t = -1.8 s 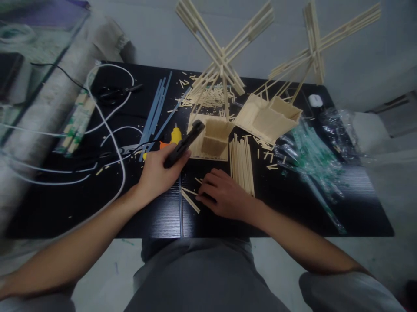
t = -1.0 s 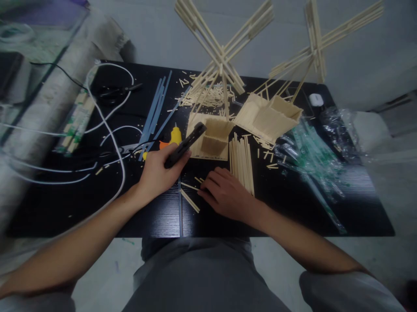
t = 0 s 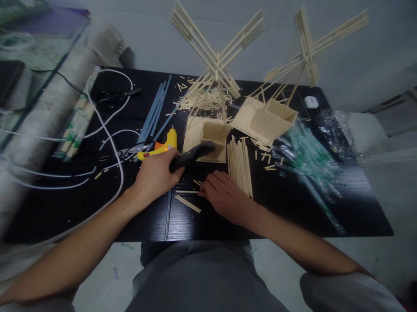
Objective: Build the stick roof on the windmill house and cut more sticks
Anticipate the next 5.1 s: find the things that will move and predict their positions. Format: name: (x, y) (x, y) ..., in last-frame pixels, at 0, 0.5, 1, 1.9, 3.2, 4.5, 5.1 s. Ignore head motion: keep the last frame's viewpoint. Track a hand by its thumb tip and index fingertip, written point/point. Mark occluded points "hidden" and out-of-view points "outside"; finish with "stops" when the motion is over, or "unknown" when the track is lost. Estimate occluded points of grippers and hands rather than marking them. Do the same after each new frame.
black cutting pliers: (191, 156) (185, 152) (184, 154) (196, 164) (197, 165) (197, 166) (188, 156)
short wooden stick: (188, 192) (201, 173) (206, 173) (216, 185) (216, 183) (216, 180) (206, 171)
left hand: (181, 164)/(177, 163) (196, 170)/(182, 172) (201, 174)/(187, 177) (183, 169)/(185, 155) (182, 169)/(181, 161) (187, 171)/(183, 171) (202, 172)/(196, 172)
right hand: (199, 191)/(205, 191) (208, 175)/(209, 176) (209, 174)/(209, 170) (214, 172)/(211, 176) (213, 169)/(210, 173) (210, 172)/(209, 170) (207, 176)/(205, 163)

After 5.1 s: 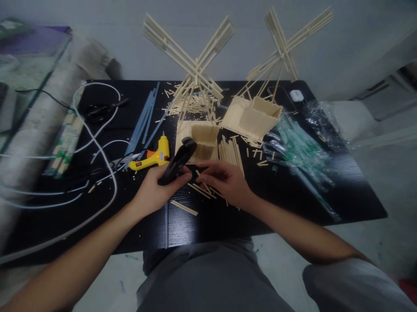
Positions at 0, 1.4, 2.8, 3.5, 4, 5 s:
black cutting pliers: (178, 161) (183, 166) (191, 179) (192, 178) (190, 170) (181, 158)
short wooden stick: (197, 174) (194, 196) hidden hidden hidden hidden
left hand: (192, 175)/(189, 176) (193, 181)/(189, 186) (186, 190)/(186, 189) (184, 188)/(185, 186) (185, 180)/(180, 183) (182, 168)/(174, 173)
right hand: (198, 179)/(195, 166) (212, 164)/(216, 179) (215, 192)/(210, 194) (213, 192)/(210, 195) (197, 195)/(198, 198) (206, 177)/(206, 182)

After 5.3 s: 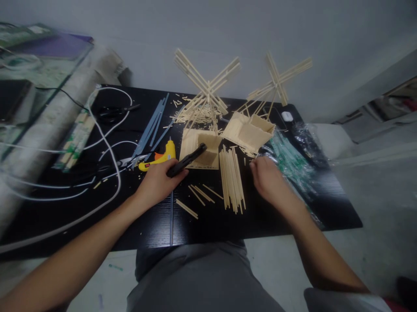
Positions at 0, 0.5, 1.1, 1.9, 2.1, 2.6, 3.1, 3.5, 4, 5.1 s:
black cutting pliers: (186, 160) (185, 160) (184, 157) (185, 159) (184, 158) (185, 158) (186, 160) (187, 160) (187, 160) (192, 168)
short wooden stick: hidden hidden hidden hidden hidden hidden hidden hidden (194, 186) (212, 176)
bunch of short wooden sticks: (187, 209) (187, 209) (187, 209) (187, 209) (185, 207) (188, 200) (193, 195) (193, 195) (190, 199) (190, 199)
left hand: (187, 170)/(180, 174) (186, 170)/(177, 175) (185, 168)/(176, 174) (185, 168)/(176, 174) (184, 168)/(175, 175) (184, 168)/(175, 175) (185, 168)/(177, 174) (185, 168)/(178, 172) (184, 168)/(179, 172) (180, 173)/(182, 163)
right hand: (251, 164)/(249, 168) (192, 197)/(192, 195) (204, 184)/(202, 189) (196, 206)/(200, 195) (189, 210)/(194, 195) (191, 204)/(190, 194) (200, 192)/(197, 196) (201, 189)/(199, 193) (198, 190)/(199, 195) (210, 168)/(209, 173)

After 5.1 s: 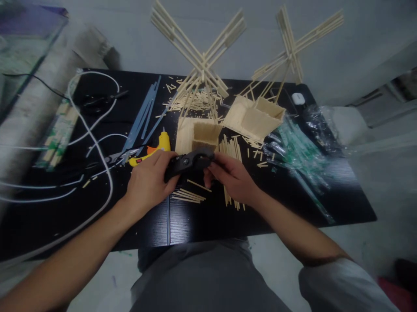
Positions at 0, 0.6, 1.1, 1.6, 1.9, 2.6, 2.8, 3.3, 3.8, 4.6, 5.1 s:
black cutting pliers: (189, 162) (191, 163) (191, 164) (191, 164) (191, 164) (191, 163) (190, 162) (162, 141) (162, 141) (162, 143) (169, 147)
short wooden stick: (210, 173) (212, 176) (212, 177) (212, 177) (213, 178) (213, 178) (212, 179) (202, 177) (201, 187) stops
left hand: (175, 168)/(177, 157) (177, 169)/(179, 158) (175, 171)/(177, 160) (177, 170)/(178, 158) (174, 170)/(175, 163) (175, 171)/(176, 163) (174, 170)/(174, 165) (166, 148)/(171, 162) (153, 145)/(173, 157) (152, 143)/(171, 158) (158, 151)/(171, 163)
right hand: (207, 164)/(207, 169) (206, 168)/(206, 167) (206, 169)/(207, 170) (206, 169)/(205, 169) (205, 169)/(206, 170) (206, 167)/(206, 171) (205, 169)/(203, 170) (197, 180)/(194, 166) (189, 192)/(189, 187) (242, 168)/(245, 165) (243, 168)/(243, 159)

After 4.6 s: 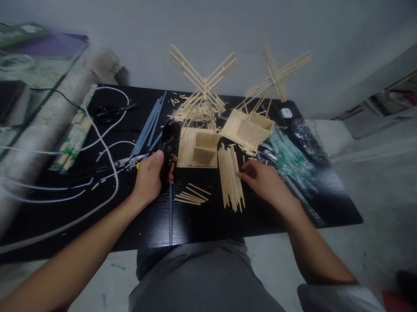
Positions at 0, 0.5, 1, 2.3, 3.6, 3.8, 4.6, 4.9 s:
black cutting pliers: (169, 149) (174, 153) (178, 153) (180, 153) (172, 157) (174, 158) (185, 163) (190, 168)
long wooden stick: (238, 178) (241, 178) (239, 178) (238, 176) (200, 183) (200, 180) (207, 162) (213, 166)
left hand: (161, 148)/(175, 162) (165, 156)/(175, 168) (167, 159)/(176, 171) (171, 160)/(177, 173) (181, 169)/(177, 173) (185, 170)/(182, 172) (180, 169)/(179, 162) (184, 173)/(183, 165)
right hand: (239, 173)/(241, 171) (240, 174)/(239, 166) (238, 172)/(238, 168) (237, 171)/(238, 178) (221, 193)/(218, 192) (217, 188)/(213, 186) (205, 163)/(197, 162) (206, 165)/(211, 178)

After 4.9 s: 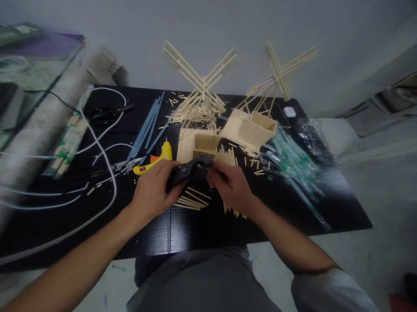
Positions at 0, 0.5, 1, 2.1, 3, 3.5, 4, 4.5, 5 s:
left hand: (183, 178)/(182, 168) (185, 178)/(181, 170) (185, 180)/(181, 172) (179, 179)/(180, 174) (180, 179)/(183, 174) (180, 181)/(183, 177) (178, 181)/(180, 180) (178, 175)/(176, 179) (174, 179)/(175, 171)
right hand: (205, 169)/(210, 183) (206, 170)/(213, 184) (205, 171)/(212, 183) (201, 173)/(205, 187) (203, 170)/(197, 183) (203, 171)/(200, 185) (204, 168)/(199, 181) (206, 166)/(201, 177) (199, 179)/(194, 166)

